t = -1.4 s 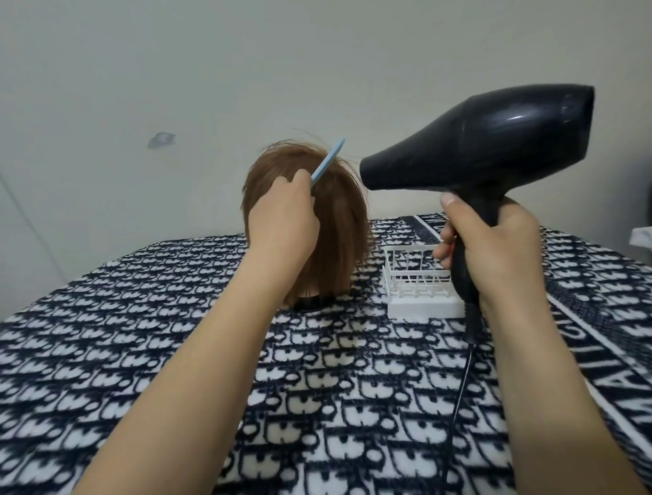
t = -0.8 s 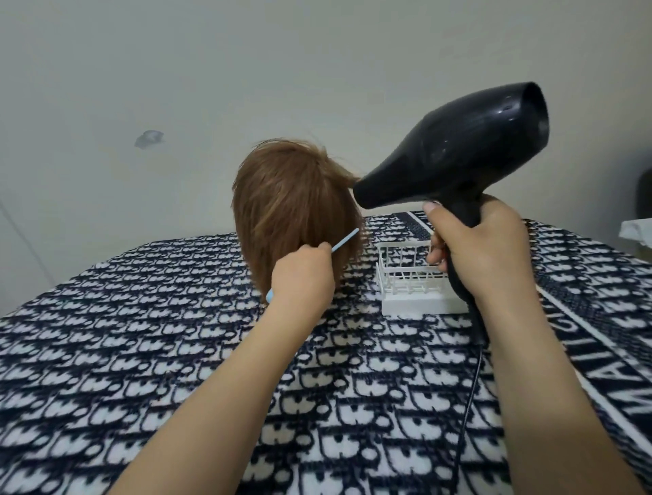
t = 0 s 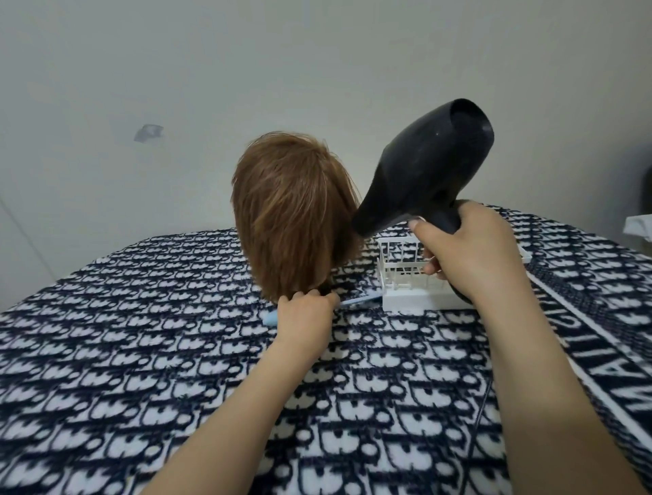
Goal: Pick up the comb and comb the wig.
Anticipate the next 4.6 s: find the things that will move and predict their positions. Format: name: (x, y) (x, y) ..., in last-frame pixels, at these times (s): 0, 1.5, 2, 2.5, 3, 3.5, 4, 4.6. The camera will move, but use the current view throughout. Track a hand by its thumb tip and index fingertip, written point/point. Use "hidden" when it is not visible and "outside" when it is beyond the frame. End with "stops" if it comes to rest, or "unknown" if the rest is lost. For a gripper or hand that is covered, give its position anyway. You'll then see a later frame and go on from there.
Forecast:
light blue comb: (324, 307) (286, 283) (288, 298) (285, 304) (285, 309) (267, 296) (316, 261) (319, 313)
black hair dryer: (426, 171) (349, 180) (337, 192) (332, 197) (336, 196) (345, 185) (379, 166) (367, 179)
left hand: (316, 310)/(335, 293) (285, 268)/(289, 273) (290, 288)/(288, 288) (288, 296)/(290, 294) (285, 301)/(290, 301) (271, 287)/(267, 287) (319, 246)/(314, 253) (323, 302)/(316, 301)
right hand: (415, 215)/(425, 230) (339, 232)/(350, 244) (330, 244)/(342, 250) (327, 251)/(338, 254) (332, 248)/(345, 252) (338, 240)/(351, 249) (360, 224)/(373, 238) (358, 234)/(371, 243)

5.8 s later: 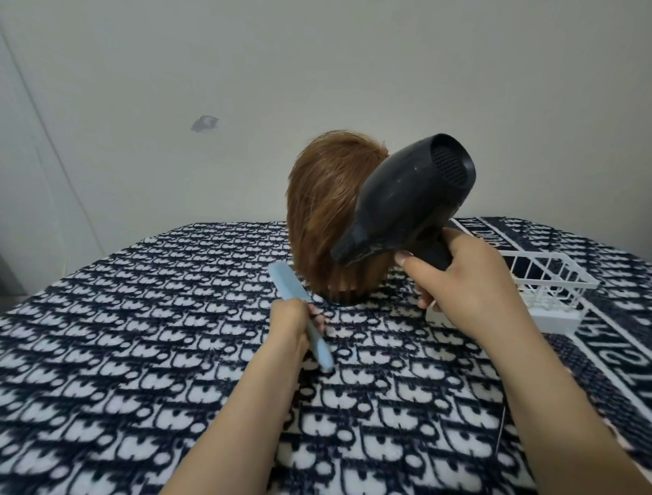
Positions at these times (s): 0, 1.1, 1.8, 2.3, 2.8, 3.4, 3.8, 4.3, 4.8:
light blue comb: (302, 314) (303, 282) (304, 291) (300, 290) (291, 222) (306, 171) (319, 194) (327, 227) (328, 265)
black hair dryer: (410, 200) (405, 198) (398, 202) (428, 186) (502, 153) (544, 132) (542, 133) (503, 151) (486, 160)
left hand: (301, 311)/(307, 305) (286, 291)/(307, 284) (285, 295)/(312, 290) (284, 289)/(308, 289) (280, 234)/(291, 220) (302, 182)/(311, 163) (312, 201)/(329, 181) (316, 238)/(341, 216) (318, 278)/(344, 256)
right hand: (399, 251)/(410, 256) (392, 252)/(402, 258) (386, 254)/(397, 258) (407, 240)/(418, 249) (456, 207)/(463, 221) (486, 192)/(490, 206) (488, 193)/(491, 209) (466, 207)/(474, 222) (457, 217)/(469, 232)

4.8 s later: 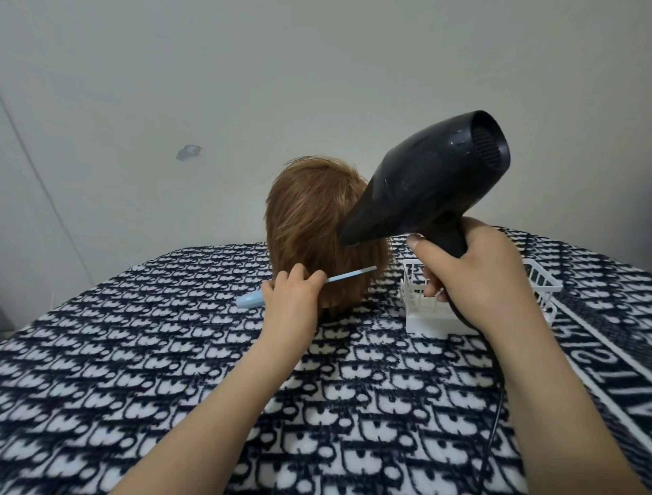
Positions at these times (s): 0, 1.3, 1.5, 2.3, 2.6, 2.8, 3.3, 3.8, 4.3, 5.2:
light blue comb: (306, 284) (273, 197) (283, 206) (301, 250) (306, 268) (307, 271) (310, 313) (331, 196) (360, 205) (340, 323)
black hair dryer: (433, 182) (480, 154) (484, 153) (449, 161) (442, 169) (434, 173) (458, 170) (515, 150) (517, 149) (461, 186)
left hand: (297, 297)/(321, 274) (268, 206)/(283, 192) (276, 213)/(290, 202) (296, 256)/(313, 247) (300, 277)/(318, 268) (300, 280)/(319, 270) (312, 317)/(326, 310) (339, 192)/(326, 199) (360, 204)/(351, 195) (339, 326)/(360, 302)
right hand: (413, 234)/(424, 248) (443, 211)/(452, 224) (446, 211)/(452, 224) (418, 218)/(429, 232) (415, 224)/(426, 239) (411, 230)/(421, 243) (433, 223)/(446, 238) (475, 206)/(480, 226) (474, 206)/(481, 225) (447, 232)/(459, 249)

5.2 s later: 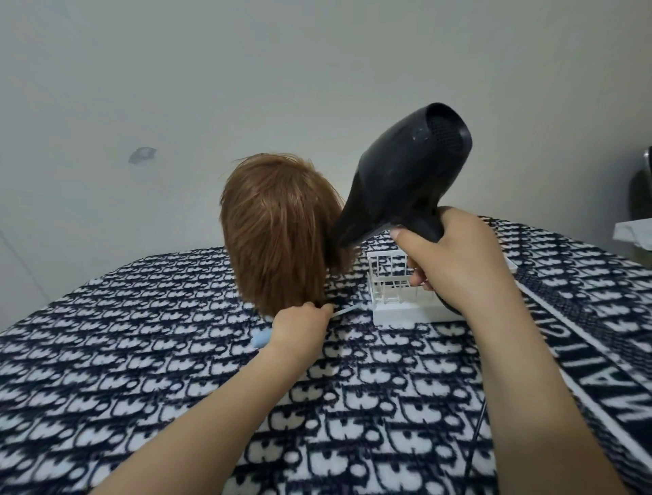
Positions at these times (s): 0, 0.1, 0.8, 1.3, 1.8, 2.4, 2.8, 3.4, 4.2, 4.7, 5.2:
light blue comb: (306, 322) (308, 324) (321, 200) (332, 250) (323, 284) (315, 312) (308, 290) (216, 277) (236, 276) (247, 310) (224, 288)
black hair dryer: (405, 176) (409, 174) (450, 139) (451, 138) (427, 160) (395, 192) (405, 171) (306, 166) (191, 139) (183, 167) (190, 169)
left hand: (305, 326)/(325, 299) (309, 325)/(326, 304) (326, 182)/(321, 194) (329, 250)/(330, 241) (321, 281)/(329, 269) (318, 307)/(331, 290) (311, 285)/(308, 289) (214, 283)/(217, 282) (229, 266)/(237, 266) (244, 307)/(253, 302) (217, 282)/(225, 276)
right hand: (396, 223)/(409, 240) (400, 222)/(413, 237) (416, 196)/(424, 215) (417, 195)/(425, 216) (406, 211)/(415, 229) (387, 234)/(401, 250) (385, 216)/(394, 235) (293, 218)/(306, 233) (214, 187)/(238, 196) (206, 215)/(228, 220) (211, 219)/(233, 226)

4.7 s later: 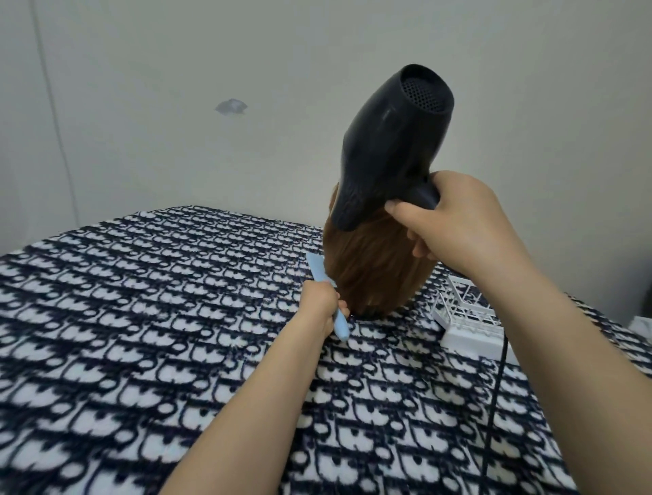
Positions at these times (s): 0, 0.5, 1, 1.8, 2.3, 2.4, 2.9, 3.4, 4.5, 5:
light blue comb: (327, 294) (321, 267) (371, 287) (348, 310) (323, 313) (321, 305) (331, 243) (319, 299) (356, 302) (330, 295)
black hair dryer: (390, 148) (400, 153) (432, 143) (405, 185) (403, 184) (404, 178) (398, 115) (394, 136) (430, 170) (503, 182)
left hand: (326, 290)/(334, 288) (319, 259)/(322, 255) (370, 275)/(370, 275) (346, 302)/(352, 303) (320, 307)/(331, 301) (315, 301)/(326, 293) (327, 233)/(333, 240) (318, 291)/(326, 294) (355, 291)/(349, 289) (326, 291)/(321, 286)
right hand: (390, 200)/(408, 211) (397, 206)/(417, 219) (422, 205)/(441, 219) (403, 235)/(426, 250) (401, 235)/(424, 248) (401, 230)/(424, 246) (392, 171)/(411, 187) (390, 187)/(408, 198) (426, 222)/(447, 236) (482, 235)/(496, 249)

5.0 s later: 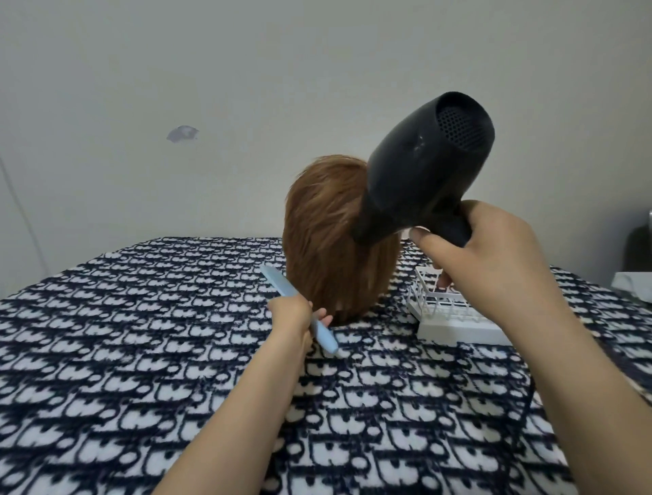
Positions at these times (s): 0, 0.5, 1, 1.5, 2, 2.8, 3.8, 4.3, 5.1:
light blue comb: (300, 307) (295, 256) (334, 256) (376, 256) (380, 260) (325, 245) (334, 250) (335, 316) (318, 169)
black hair dryer: (423, 171) (469, 185) (503, 200) (513, 207) (519, 210) (490, 198) (535, 178) (502, 198) (551, 179)
left hand: (293, 304)/(290, 299) (291, 254)/(293, 250) (334, 254)/(338, 255) (378, 254)/(380, 257) (380, 257)/(380, 256) (321, 242)/(319, 242) (330, 256)/(340, 251) (332, 312)/(352, 313) (308, 173)/(318, 163)
right hand: (413, 227)/(431, 238) (447, 233)/(458, 246) (476, 243)/(481, 252) (489, 244)/(494, 258) (494, 243)/(498, 259) (467, 245)/(473, 256) (492, 229)/(493, 242) (479, 245)/(492, 261) (509, 224)/(514, 240)

